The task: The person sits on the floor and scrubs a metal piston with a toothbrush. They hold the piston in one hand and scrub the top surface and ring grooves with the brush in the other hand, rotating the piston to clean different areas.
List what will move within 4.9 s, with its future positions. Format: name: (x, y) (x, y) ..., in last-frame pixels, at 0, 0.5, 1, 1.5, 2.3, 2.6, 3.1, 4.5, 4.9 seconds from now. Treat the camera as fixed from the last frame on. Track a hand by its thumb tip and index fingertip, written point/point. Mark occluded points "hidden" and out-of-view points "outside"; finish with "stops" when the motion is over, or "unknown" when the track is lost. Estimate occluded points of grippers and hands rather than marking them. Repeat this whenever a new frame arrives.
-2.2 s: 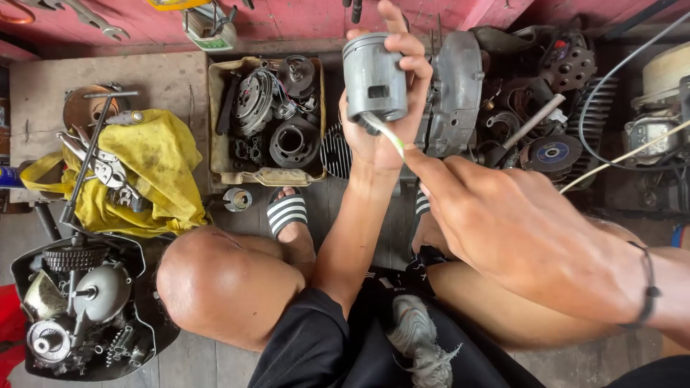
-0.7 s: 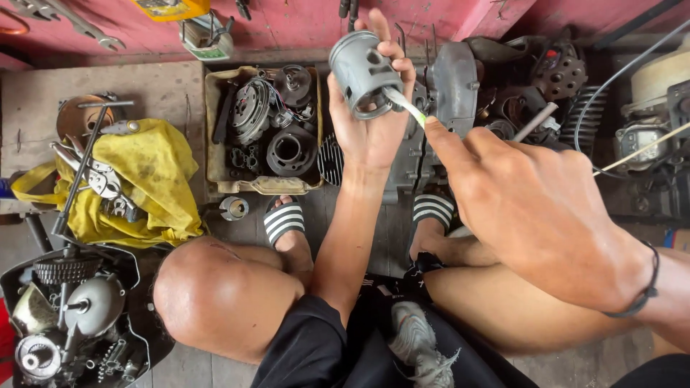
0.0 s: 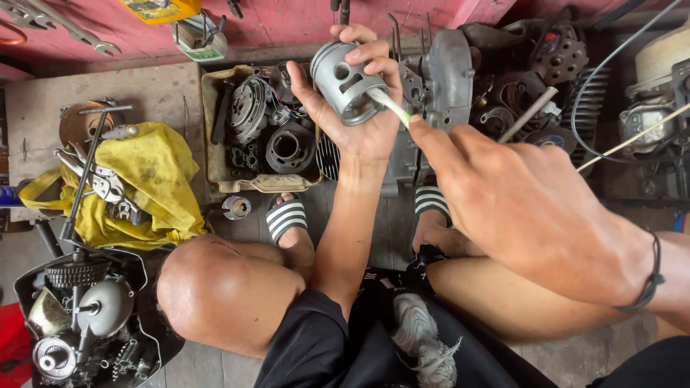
gray metal piston: (349, 82) (331, 80) (317, 83) (314, 82) (323, 79) (319, 75) (334, 75) (355, 74) (343, 72)
green and white toothbrush: (408, 119) (419, 106) (418, 110) (409, 119) (421, 94) (438, 71) (422, 91) (418, 86) (433, 75)
left hand: (293, 66)/(333, 38) (283, 67)/(308, 46) (259, 79)/(280, 49) (256, 82)/(276, 51) (266, 77)/(286, 49) (262, 70)/(303, 35) (274, 63)/(320, 31) (298, 55)/(345, 34) (285, 58)/(329, 34)
right hand: (449, 193)/(418, 115) (481, 139)/(432, 110) (458, 139)/(433, 114) (453, 152)/(424, 125) (460, 104)/(439, 98) (449, 55)/(436, 83) (440, 81)/(414, 105) (437, 67)/(422, 78) (457, 52)/(434, 59)

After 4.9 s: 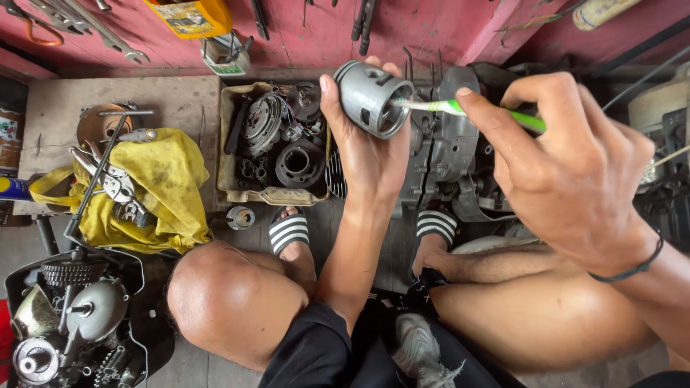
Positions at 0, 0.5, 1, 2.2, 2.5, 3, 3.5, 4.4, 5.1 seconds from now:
gray metal piston: (373, 99) (361, 97) (355, 95) (380, 92) (381, 95) (382, 98) (386, 98) (356, 96) (357, 102)
green and white toothbrush: (458, 108) (430, 164) (451, 129) (438, 100) (439, 98) (429, 110) (437, 121) (408, 142) (385, 161)
left hand: (322, 82)/(363, 65) (308, 86)/(334, 64) (299, 86)/(330, 62) (340, 70)/(378, 57) (340, 74)/(375, 65) (339, 81)/(381, 66) (337, 77)/(383, 63) (317, 86)/(365, 66) (307, 97)/(357, 66)
right hand: (482, 90)/(461, 94) (444, 188)/(445, 176) (463, 130)/(462, 161) (452, 120)/(413, 83) (443, 111)/(427, 99) (442, 134)/(416, 102) (464, 153)/(443, 115) (418, 173)/(410, 155) (396, 199)/(397, 184)

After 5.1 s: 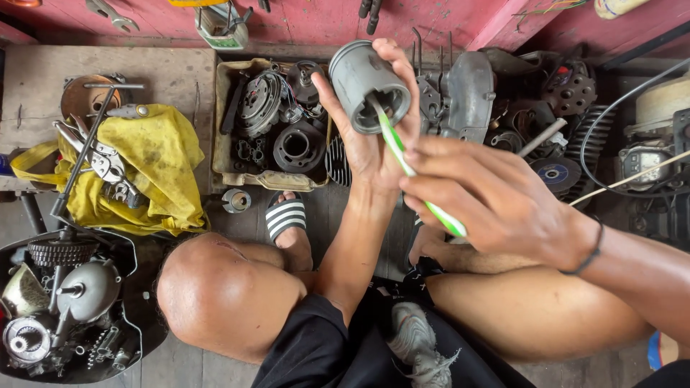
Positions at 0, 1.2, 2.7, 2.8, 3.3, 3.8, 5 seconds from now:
gray metal piston: (369, 86) (371, 80) (369, 78) (366, 78) (354, 70) (377, 72) (362, 80)
green and white toothbrush: (401, 154) (404, 158) (525, 124) (523, 126) (489, 121) (451, 135) (493, 109)
left hand: (315, 77)/(371, 46) (317, 65)/(379, 26) (320, 57)/(361, 48) (316, 60)/(357, 46) (306, 70)/(355, 29) (335, 86)/(344, 39) (315, 62)/(347, 49)
right hand: (410, 195)/(412, 181) (432, 218)/(426, 204) (593, 182)/(583, 174) (605, 178)/(595, 170) (540, 155)/(539, 153) (458, 200)/(458, 184) (528, 116)/(545, 112)

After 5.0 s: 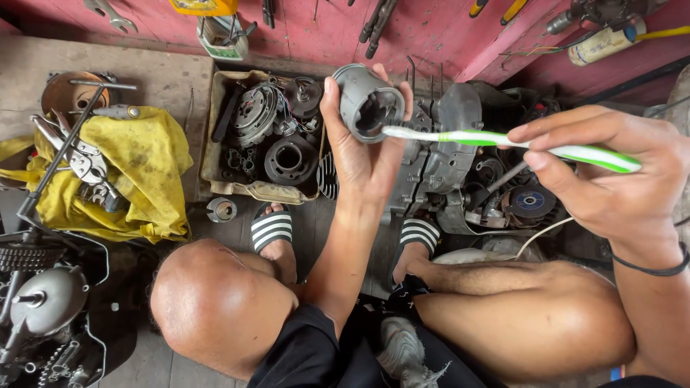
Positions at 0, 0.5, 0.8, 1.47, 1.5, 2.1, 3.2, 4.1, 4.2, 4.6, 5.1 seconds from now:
gray metal piston: (368, 102) (372, 119) (376, 124) (385, 131) (387, 132) (400, 151) (402, 160) (404, 158) (402, 158) (398, 147) (378, 122)
green and white toothbrush: (491, 139) (516, 125) (519, 130) (541, 114) (530, 122) (477, 171) (506, 147) (487, 171) (498, 152) (469, 156) (454, 123)
left hand: (325, 82)/(355, 73) (344, 89)/(387, 81) (351, 94)/(397, 82) (352, 82)/(397, 81) (354, 80)/(398, 83) (383, 96)/(417, 99) (389, 105)/(417, 112) (394, 105)/(415, 114) (390, 105)/(413, 113) (375, 93)/(409, 102) (349, 87)/(388, 81)
right hand: (522, 148)/(537, 146) (562, 123)/(587, 112) (563, 138)/(581, 136) (559, 117)/(537, 96) (551, 122)/(530, 101) (499, 168)/(468, 159) (531, 133)/(502, 131) (502, 169)/(479, 154) (509, 146)/(491, 132) (482, 168)/(476, 150) (458, 130)/(446, 111)

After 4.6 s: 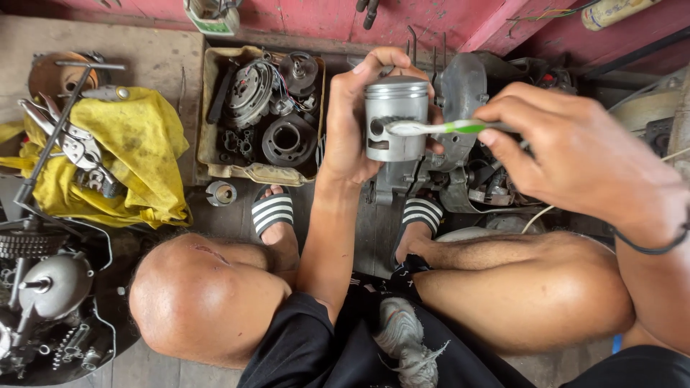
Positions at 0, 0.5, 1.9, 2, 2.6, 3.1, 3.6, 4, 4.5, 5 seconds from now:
gray metal piston: (396, 119) (374, 93) (377, 114) (378, 115) (379, 121) (390, 119) (386, 114) (389, 113) (389, 112) (393, 115)
green and white toothbrush: (471, 127) (456, 90) (443, 123) (427, 161) (429, 151) (425, 163) (432, 144) (437, 124) (427, 145) (425, 154)
left hand: (369, 60)/(407, 69) (342, 54)/(384, 47) (355, 76)/(391, 67) (359, 81)/(392, 75) (350, 80)/(397, 81) (362, 82)/(407, 80) (360, 83)/(399, 70) (368, 87)/(402, 70) (367, 85)/(401, 70) (377, 87)/(410, 74)
right hand: (485, 139)/(478, 120) (460, 98)/(447, 78) (471, 133)/(431, 112) (458, 166)/(406, 151) (471, 151)/(425, 137) (456, 167)/(417, 149) (469, 154)/(428, 128) (464, 140)/(432, 110) (459, 158)/(416, 128) (452, 168)/(414, 140)

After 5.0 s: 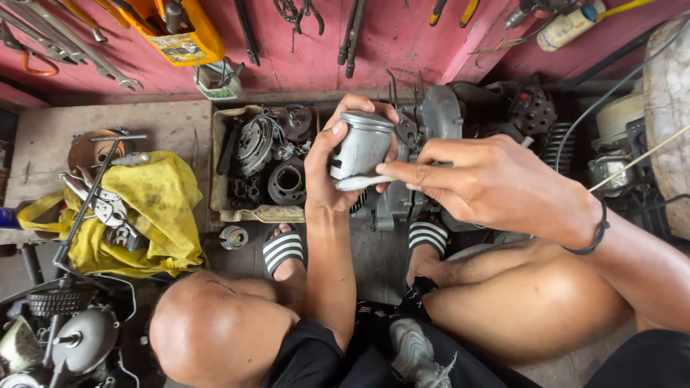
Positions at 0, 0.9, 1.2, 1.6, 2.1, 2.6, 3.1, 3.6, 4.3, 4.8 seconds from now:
gray metal piston: (361, 147) (362, 144) (358, 148) (362, 149) (368, 143) (375, 143) (380, 144) (398, 149) (395, 149) (386, 150)
green and white toothbrush: (395, 176) (400, 167) (397, 164) (428, 133) (439, 130) (461, 114) (477, 119) (471, 125) (470, 123) (475, 119)
left hand: (343, 126)/(370, 112) (346, 123)/(371, 111) (341, 125)/(365, 114) (338, 122)/(366, 114) (394, 160)/(371, 114) (405, 155)/(381, 116) (411, 157)/(387, 118) (428, 164)/(404, 123) (427, 162)/(401, 122) (419, 163)/(390, 124)
right hand: (421, 185)/(383, 165) (428, 173)/(387, 156) (427, 168)/(390, 154) (449, 134)/(415, 121) (451, 128)/(428, 120) (459, 110)/(447, 105) (462, 135)/(469, 124) (444, 151)/(464, 128) (440, 151)/(460, 131) (447, 144)/(467, 127)

